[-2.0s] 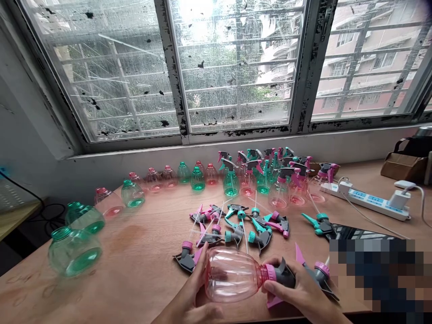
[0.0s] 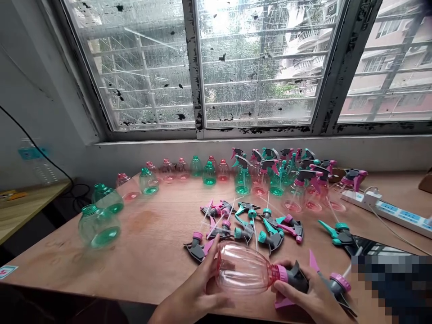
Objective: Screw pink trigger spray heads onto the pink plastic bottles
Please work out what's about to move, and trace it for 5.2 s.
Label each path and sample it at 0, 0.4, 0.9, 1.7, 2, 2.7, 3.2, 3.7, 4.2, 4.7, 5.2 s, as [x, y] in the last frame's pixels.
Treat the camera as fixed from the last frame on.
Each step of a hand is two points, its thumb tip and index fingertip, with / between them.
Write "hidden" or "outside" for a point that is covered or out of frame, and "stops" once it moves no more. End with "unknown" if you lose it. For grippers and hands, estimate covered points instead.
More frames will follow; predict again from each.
left hand: [233, 303]/[220, 235] [232, 299]/[220, 235] [232, 295]/[220, 236] [231, 290]/[224, 238] [230, 288]/[224, 237] [229, 285]/[217, 233] [230, 283]/[220, 233] [230, 287]/[219, 235] [231, 292]/[220, 235] [230, 291]/[221, 236] [233, 294]/[224, 237]

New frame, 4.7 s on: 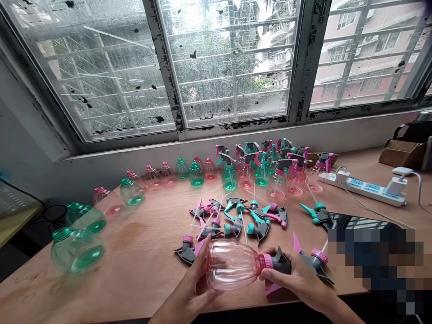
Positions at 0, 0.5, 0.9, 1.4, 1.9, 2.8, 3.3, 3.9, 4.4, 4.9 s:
pink plastic bottle: [233, 265] [233, 265] [232, 266] [233, 268] [233, 265] [232, 269] [236, 271] [268, 171] [247, 184] [249, 187]
pink and grey trigger spray head: [279, 264] [280, 263] [279, 265] [281, 266] [280, 266] [279, 267] [283, 265] [317, 174] [254, 166] [254, 165]
pink spray head with grey collar: [279, 215] [279, 215] [279, 215] [279, 215] [279, 215] [279, 215] [279, 215] [279, 215] [291, 224] [298, 227]
teal and grey trigger spray head: [260, 230] [260, 230] [260, 230] [260, 230] [260, 230] [260, 230] [260, 230] [260, 230] [257, 244] [257, 248]
left hand: [220, 290]/[209, 237] [223, 293]/[212, 238] [222, 301]/[210, 239] [220, 301]/[211, 239] [220, 312]/[209, 238] [223, 306]/[212, 241] [224, 304]/[213, 242] [260, 211]/[261, 199] [261, 225]/[266, 213] [261, 223]/[266, 212]
right hand: [260, 270]/[262, 265] [261, 270]/[262, 265] [261, 272]/[264, 270] [262, 272]/[264, 272] [261, 276]/[261, 265] [262, 279]/[260, 264] [267, 277]/[265, 266] [299, 180]/[301, 172] [250, 171]/[257, 171] [251, 171]/[252, 167]

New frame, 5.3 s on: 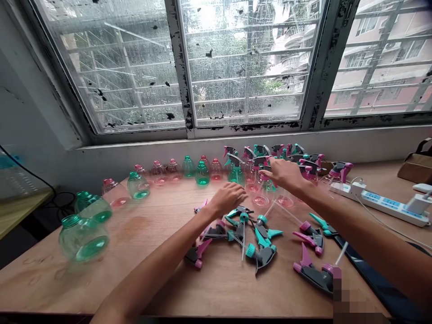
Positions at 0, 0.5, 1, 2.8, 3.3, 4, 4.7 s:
pink plastic bottle: [174, 170] [174, 170] [174, 170] hidden [244, 290] [264, 288] [229, 237]
pink and grey trigger spray head: [319, 277] [319, 277] [319, 277] [316, 275] [308, 265] [278, 233] [293, 208]
left hand: [246, 200]/[247, 194] [194, 177]/[191, 172] [163, 178]/[159, 167] unknown
right hand: [262, 170]/[270, 165] [284, 216]/[280, 201] [302, 237]/[293, 232] [314, 282]/[292, 243] unknown

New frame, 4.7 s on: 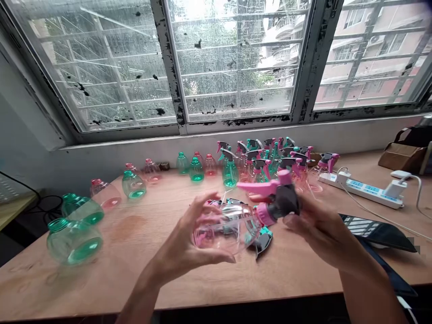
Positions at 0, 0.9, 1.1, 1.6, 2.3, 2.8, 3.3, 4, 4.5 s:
pink plastic bottle: [223, 230] [226, 260] [227, 260] [233, 259] stops
pink and grey trigger spray head: [280, 198] [286, 277] [288, 278] [286, 252] stops
left hand: [235, 264]/[223, 198] [230, 287]/[206, 228] [228, 287]/[210, 229] [228, 284]/[211, 230] [232, 291]/[211, 229] [228, 285]/[207, 229] [224, 292]/[208, 230] [228, 295]/[210, 231] [226, 290]/[207, 230]
right hand: [275, 217]/[264, 209] [262, 286]/[264, 269] [261, 287]/[263, 271] [263, 257]/[266, 262] [262, 261]/[267, 262] [261, 261]/[267, 265] [262, 261]/[263, 259] [262, 262]/[263, 261] [262, 260]/[263, 264]

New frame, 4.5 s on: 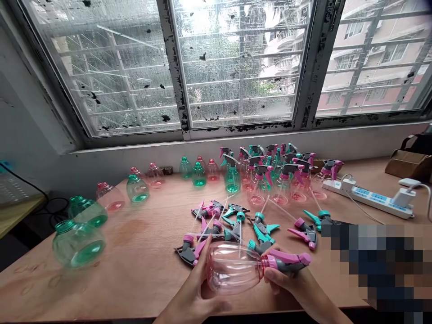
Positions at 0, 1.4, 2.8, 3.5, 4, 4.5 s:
pink plastic bottle: [234, 268] [239, 274] [240, 277] [240, 278] [240, 277] [237, 271]
pink and grey trigger spray head: [286, 262] [292, 264] [303, 274] [303, 275] [300, 272] [293, 268]
left hand: [226, 299]/[208, 236] [231, 313]/[210, 238] [221, 301]/[212, 245] [222, 314]/[208, 242] [224, 312]/[208, 241] [225, 308]/[208, 237]
right hand: [264, 268]/[265, 273] [268, 269]/[270, 270] [273, 279]/[272, 271] [274, 283]/[273, 273] [271, 280]/[271, 272] [267, 278]/[270, 271]

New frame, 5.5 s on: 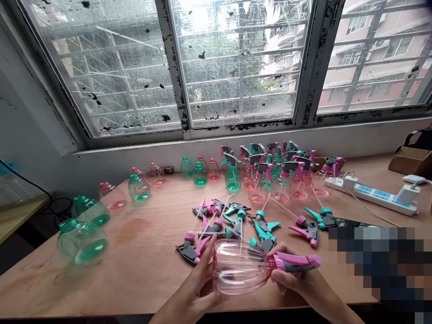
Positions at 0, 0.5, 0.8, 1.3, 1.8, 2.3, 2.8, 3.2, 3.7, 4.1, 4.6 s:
left hand: [227, 297]/[217, 235] [225, 303]/[217, 239] [222, 303]/[214, 237] [226, 305]/[212, 237] [229, 307]/[211, 235] [227, 302]/[213, 236] [226, 296]/[213, 236] [225, 296]/[217, 238] [223, 300]/[216, 240] [223, 302]/[214, 237] [226, 305]/[215, 238]

